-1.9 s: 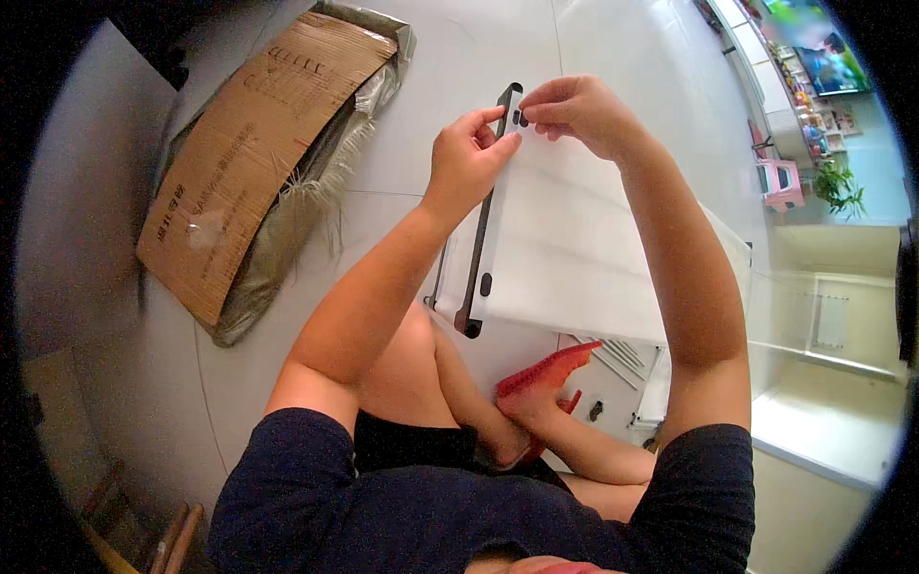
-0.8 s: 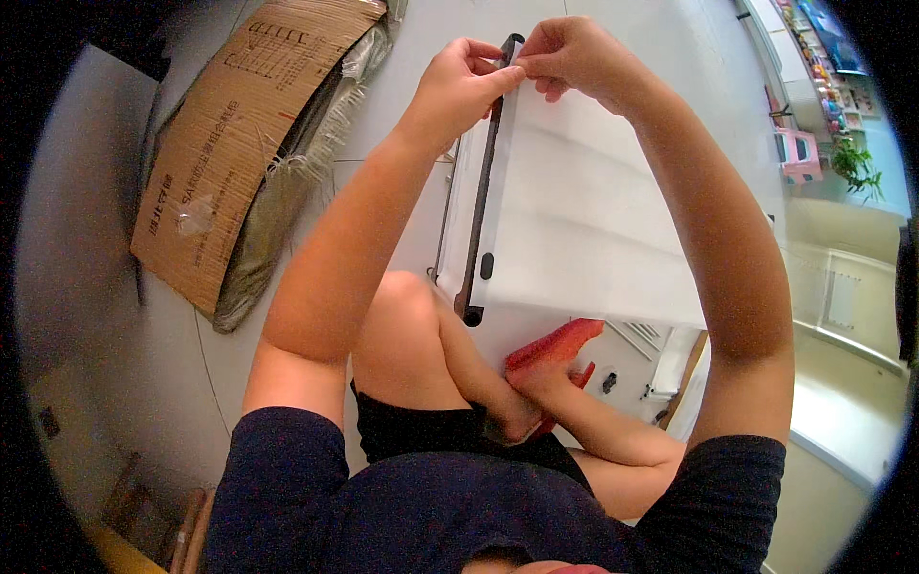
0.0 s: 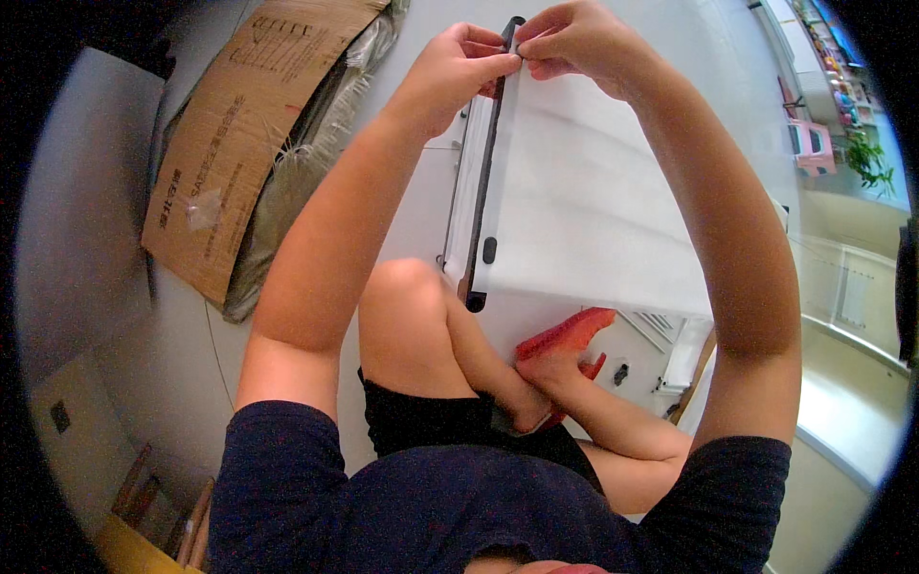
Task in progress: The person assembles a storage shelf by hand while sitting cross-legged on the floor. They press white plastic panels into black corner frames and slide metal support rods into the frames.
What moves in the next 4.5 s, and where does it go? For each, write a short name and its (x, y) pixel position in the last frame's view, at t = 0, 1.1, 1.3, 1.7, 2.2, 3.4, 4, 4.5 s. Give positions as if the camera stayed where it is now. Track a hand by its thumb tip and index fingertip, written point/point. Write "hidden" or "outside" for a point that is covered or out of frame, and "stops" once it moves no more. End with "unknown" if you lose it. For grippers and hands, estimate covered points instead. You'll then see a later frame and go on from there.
partly assembled white shelf: (610, 208) (619, 199) (624, 201) (613, 201) (599, 204) (597, 206) (617, 174) (652, 179)
left hand: (520, 58)/(507, 46) (515, 61)/(508, 46) (519, 62)/(510, 47) (527, 60)/(503, 48) (505, 64)/(487, 73) (517, 73)/(493, 76) (515, 32)/outside (501, 263)/(465, 196)
right hand: (525, 49)/(528, 49) (525, 53)/(534, 46) (527, 55)/(541, 46) (530, 62)/(555, 50) (514, 70)/(500, 32) (504, 48)/(515, 33) (712, 125)/(714, 173) outside/(485, 13)

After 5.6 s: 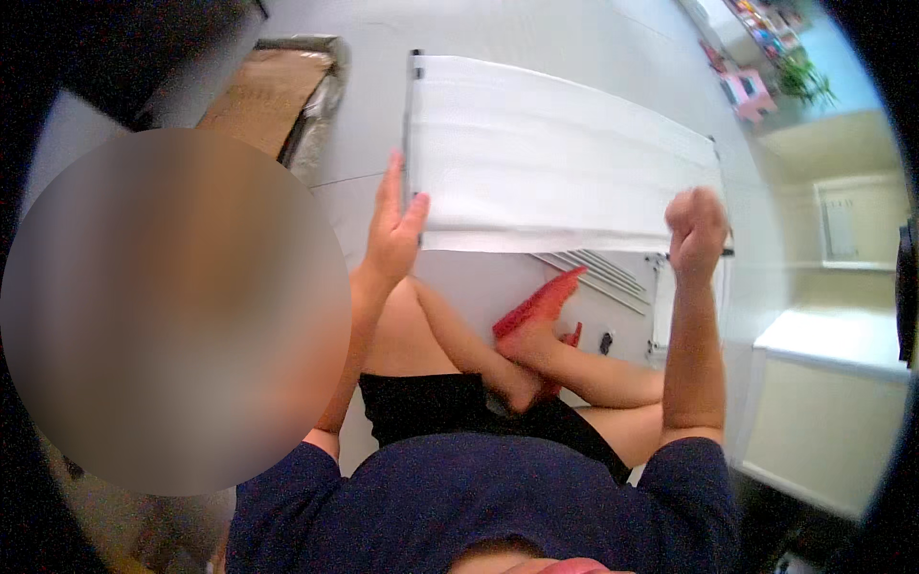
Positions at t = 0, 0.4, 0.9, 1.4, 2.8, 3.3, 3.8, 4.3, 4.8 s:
small white panel with metal rods: hidden (670, 305) (670, 305) (670, 305) (670, 305) (663, 305) (657, 314) stops
left hand: (422, 194)/(397, 161) (407, 191)/(395, 151) (432, 199)/(445, 164) (384, 175)/(408, 142) (334, 159)/(345, 123) (345, 168)/(361, 129) stops
right hand: (703, 188)/(697, 218) (706, 334)/(703, 339) (662, 349)/(665, 341) (710, 355)/(711, 349) (666, 349)/(668, 342) (652, 344)/(652, 352) (645, 357)/(651, 361) (653, 363)/(664, 370) (655, 354)/(677, 349)

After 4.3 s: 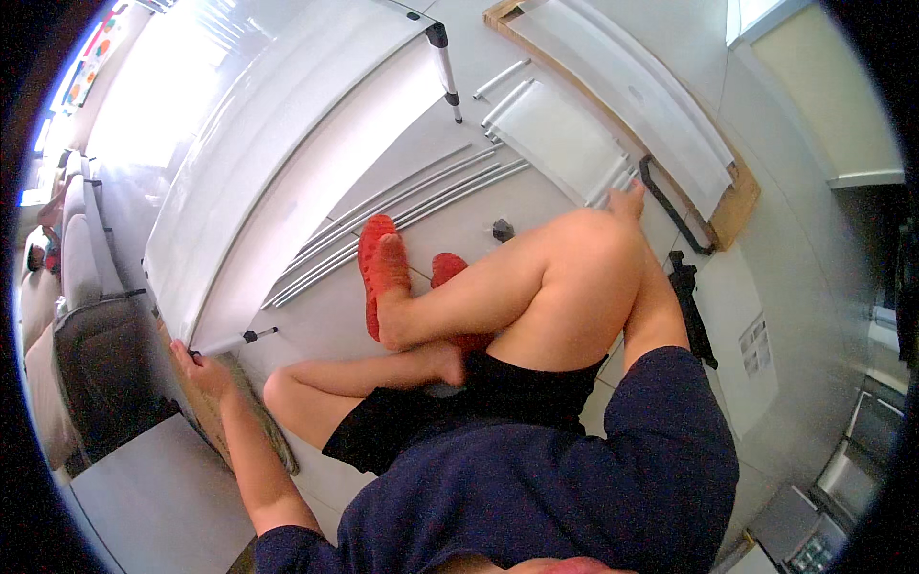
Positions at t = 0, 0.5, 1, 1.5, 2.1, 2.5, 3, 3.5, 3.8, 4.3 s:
small white panel with metal rods: (560, 141) (553, 143) (575, 138) (528, 260) (450, 337) (448, 343) (440, 362) (390, 385) (386, 398) (372, 400)
black plastic side frame: hidden hidden hidden hidden hidden hidden (725, 325) (554, 333) (456, 266) (407, 289)
left hand: (194, 358)/(178, 341) (193, 360)/(176, 343) (193, 356)/(174, 343) (320, 281)/(299, 238) (343, 325)/(343, 304) (343, 335)/(351, 327) (354, 346)/(361, 332) (340, 355)/(346, 337) (359, 365)/(360, 346) (356, 368)/(361, 351)
right hand: (611, 185)/(637, 179) (606, 174)/(626, 145) (637, 119)/(664, 94) (611, 235)/(643, 104) (704, 266)/(706, 258) (672, 264)/(683, 255) (739, 251)/(735, 256) (746, 174)/(521, 70) (504, 51)/(426, 79) (360, 189)/(341, 193)

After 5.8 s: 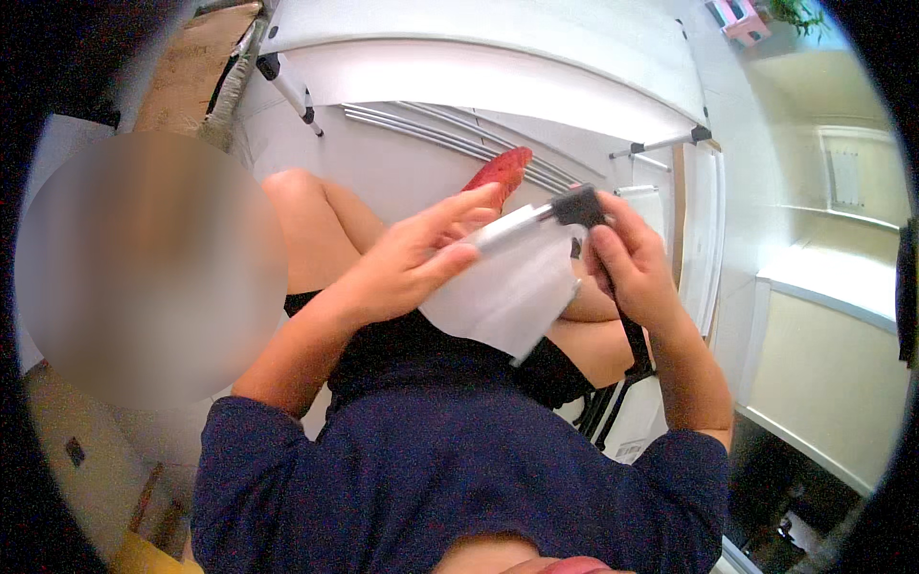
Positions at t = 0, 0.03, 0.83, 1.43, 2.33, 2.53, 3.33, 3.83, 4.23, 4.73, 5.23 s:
small white panel with metal rods: (503, 287) (500, 277) (492, 296) (487, 303) (491, 314) (491, 317) (356, 230) (293, 237) (277, 236) (269, 248) (340, 267)
black plastic side frame: (617, 287) (622, 285) (599, 333) (597, 343) (593, 357) (590, 359) (488, 248) (428, 136) (322, 118) (246, 155) (311, 196)
left hand: (472, 239)/(488, 208) (456, 232)/(476, 200) (450, 294)/(433, 284) (457, 317)/(437, 306) (469, 320)/(442, 305) (468, 316)/(442, 302) (292, 217)/(324, 205) (226, 245)/(272, 228) (212, 270)/(244, 249) (201, 307)/(220, 283) (266, 308)/(267, 305)
right hand: (597, 232)/(583, 188) (608, 228)/(597, 180) (599, 295)/(592, 274) (584, 293)/(585, 292) (568, 307)/(579, 299) (564, 303)/(574, 292) (571, 192)/(560, 160) (358, 197)/(351, 185) (333, 190)/(330, 180) (337, 196)/(344, 174) (401, 219)/(400, 183)

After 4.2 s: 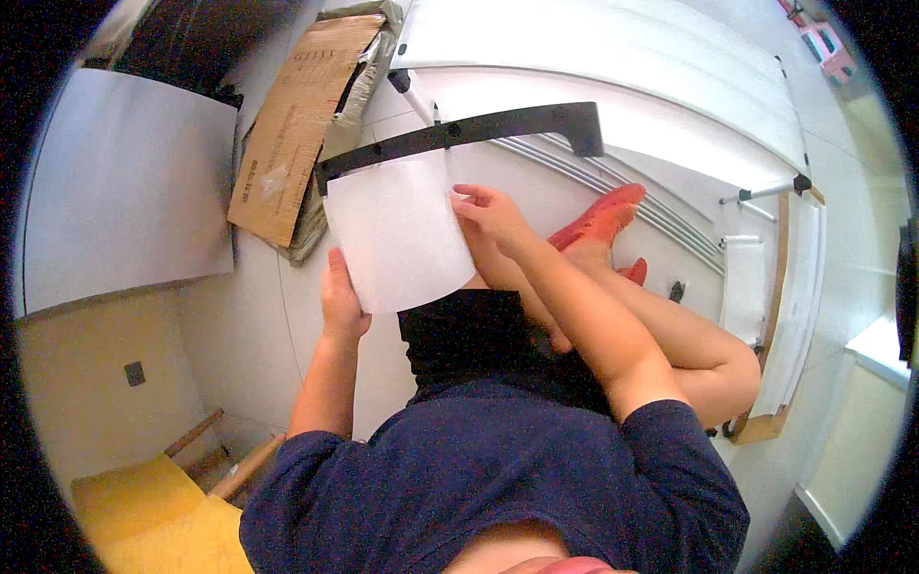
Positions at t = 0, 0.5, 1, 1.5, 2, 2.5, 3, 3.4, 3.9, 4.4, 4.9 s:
small white panel with metal rods: (399, 232) (390, 242) (454, 273) (472, 277) (469, 288) (461, 297) (449, 325) (439, 327) (482, 279) (444, 327) (448, 330)
black plastic side frame: (452, 133) (378, 155) (436, 203) (501, 178) (431, 230) (423, 248) (408, 278) (401, 280) (383, 242) (370, 301) (354, 307)
left hand: (333, 249)/(366, 238) (313, 280)/(336, 264) (375, 296)/(376, 293) (531, 195)/(535, 191) (520, 203)/(522, 206) (522, 212)/(525, 207) (511, 243)/(503, 238) (506, 241)/(502, 234) (482, 176)/(480, 161) (495, 256)/(477, 229) (466, 253)/(445, 246)
right hand: (458, 201)/(456, 191) (460, 207)/(470, 188) (518, 238)/(521, 205) (532, 249)/(532, 221) (529, 250)/(529, 226) (531, 255)/(530, 235) (518, 280)/(514, 252) (512, 268)/(510, 241) (666, 257)/(608, 221) (552, 299)/(538, 284) (630, 324)/(567, 302)

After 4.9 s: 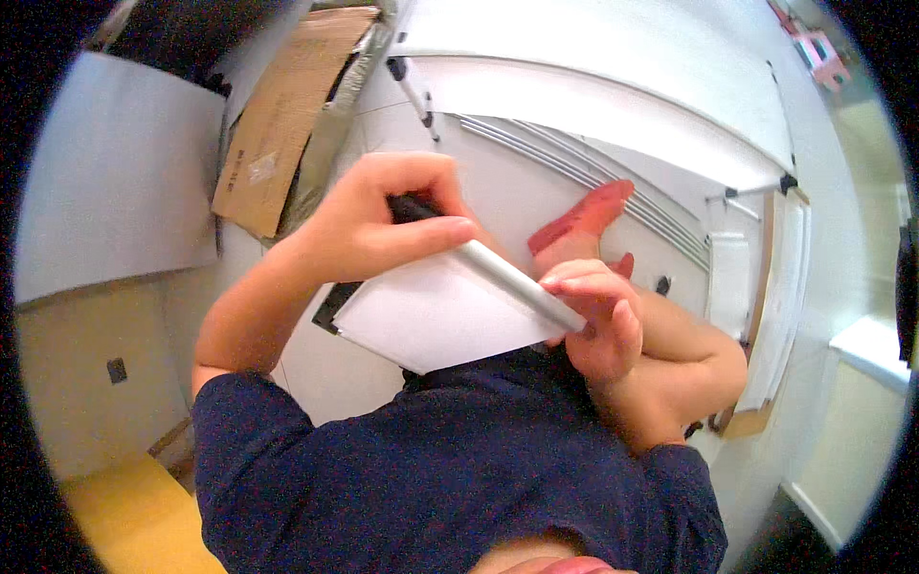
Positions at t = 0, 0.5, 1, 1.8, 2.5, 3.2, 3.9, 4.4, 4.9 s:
small white panel with metal rods: (445, 313) (473, 319) (525, 220) hidden hidden hidden (454, 155) (499, 114) (515, 94)
black plastic side frame: (349, 288) (408, 243) (433, 185) (454, 168) (460, 182) (461, 174) (448, 123) (515, 32) outside
left hand: (466, 233)/(444, 227) (478, 257)/(445, 248) (543, 242)/(574, 181) (396, 165)/(395, 153) (400, 167)/(394, 165) (405, 164)/(398, 157) (369, 133)/(376, 108) (390, 131)/(402, 124) (388, 134)/(383, 98)
right hand: (627, 309)/(563, 287) (602, 311)/(568, 310) (557, 225)/(559, 192) (526, 189)/(534, 187) (522, 200)/(533, 198) (524, 192)/(535, 189) (535, 154)/(548, 141) (672, 112)/(670, 93) (664, 140)/(657, 117)

